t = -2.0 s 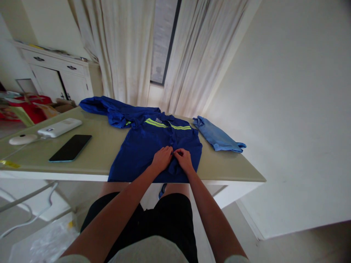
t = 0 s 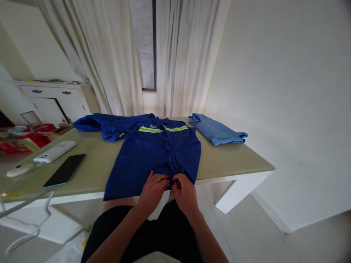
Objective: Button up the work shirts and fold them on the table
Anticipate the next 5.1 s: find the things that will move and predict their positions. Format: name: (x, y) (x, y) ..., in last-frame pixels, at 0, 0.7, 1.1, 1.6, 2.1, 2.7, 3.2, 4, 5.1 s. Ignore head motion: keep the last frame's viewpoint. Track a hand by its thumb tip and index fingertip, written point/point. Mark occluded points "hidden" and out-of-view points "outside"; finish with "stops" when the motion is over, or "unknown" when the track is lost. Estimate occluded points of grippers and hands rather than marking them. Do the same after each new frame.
left hand: (165, 183)/(170, 183) (171, 175)/(174, 177) (167, 171)/(168, 174) (168, 179)/(169, 180) (168, 175)/(166, 181) (167, 178)/(167, 178) (167, 177)/(168, 178) (167, 184)/(171, 180) (166, 180)/(162, 185)
right hand: (177, 184)/(172, 181) (180, 178)/(177, 172) (180, 175)/(178, 172) (175, 176)/(173, 176) (175, 176)/(173, 175) (171, 179)/(169, 179) (171, 179)/(169, 178) (176, 176)/(170, 177) (172, 178)/(168, 179)

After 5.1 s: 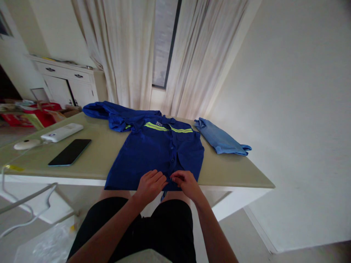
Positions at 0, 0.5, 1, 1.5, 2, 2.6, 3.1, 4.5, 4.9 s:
left hand: (167, 180)/(163, 184) (164, 182)/(164, 185) (165, 180)/(170, 177) (167, 179)/(172, 177) (170, 178)/(173, 178) (166, 179)/(169, 178) (164, 181)/(168, 180) (164, 176)/(170, 175) (166, 175)/(170, 173)

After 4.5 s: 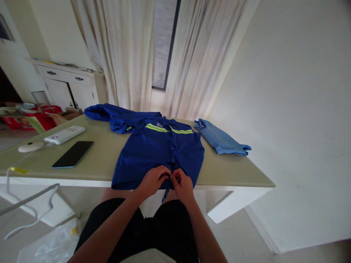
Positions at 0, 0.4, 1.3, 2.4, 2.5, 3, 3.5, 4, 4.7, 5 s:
left hand: (166, 177)/(172, 176) (167, 176)/(171, 174) (167, 176)/(171, 176) (166, 174)/(168, 174) (166, 173)/(167, 173) (166, 173)/(169, 174) (168, 175)/(167, 179) (139, 168)/(141, 169) (109, 185)/(119, 176) (112, 184)/(121, 178)
right hand: (172, 177)/(172, 177) (173, 176)/(173, 178) (173, 177)/(173, 178) (172, 175)/(171, 175) (172, 174)/(170, 174) (171, 174)/(170, 173) (174, 175)/(173, 175) (195, 179)/(191, 170) (218, 175)/(219, 173) (199, 180)/(199, 181)

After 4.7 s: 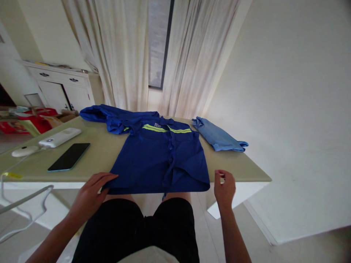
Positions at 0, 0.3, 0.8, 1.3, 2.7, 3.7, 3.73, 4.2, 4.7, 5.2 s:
left hand: (107, 186)/(117, 177) (111, 186)/(119, 179) (109, 193)/(117, 189) (173, 176)/(175, 171) (162, 118)/(161, 115) (162, 129)/(160, 127) (160, 129)/(160, 127) (165, 123)/(166, 123) (175, 130)/(177, 128) (175, 130)/(177, 128)
right hand: (216, 172)/(217, 170) (198, 178)/(197, 179) (222, 186)/(218, 180) (182, 164)/(178, 158) (166, 133)/(165, 131) (172, 129)/(172, 129) (172, 129)/(172, 128) (171, 131)/(170, 131) (180, 127)/(181, 129) (198, 124)/(199, 124)

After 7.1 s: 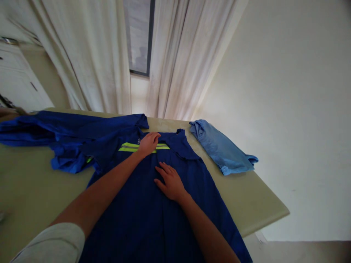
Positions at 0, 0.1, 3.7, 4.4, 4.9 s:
dark blue work shirt with reflective stripes: (159, 180) (158, 179) (158, 177) (159, 185) (157, 194)
left hand: (155, 137)/(158, 136) (136, 138)/(136, 133) unknown

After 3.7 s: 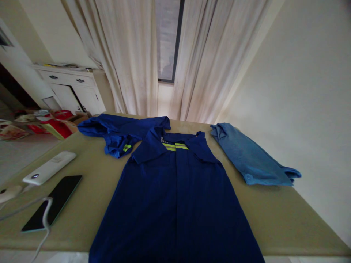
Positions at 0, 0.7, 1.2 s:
dark blue work shirt with reflective stripes: (175, 175) (175, 181) (173, 189)

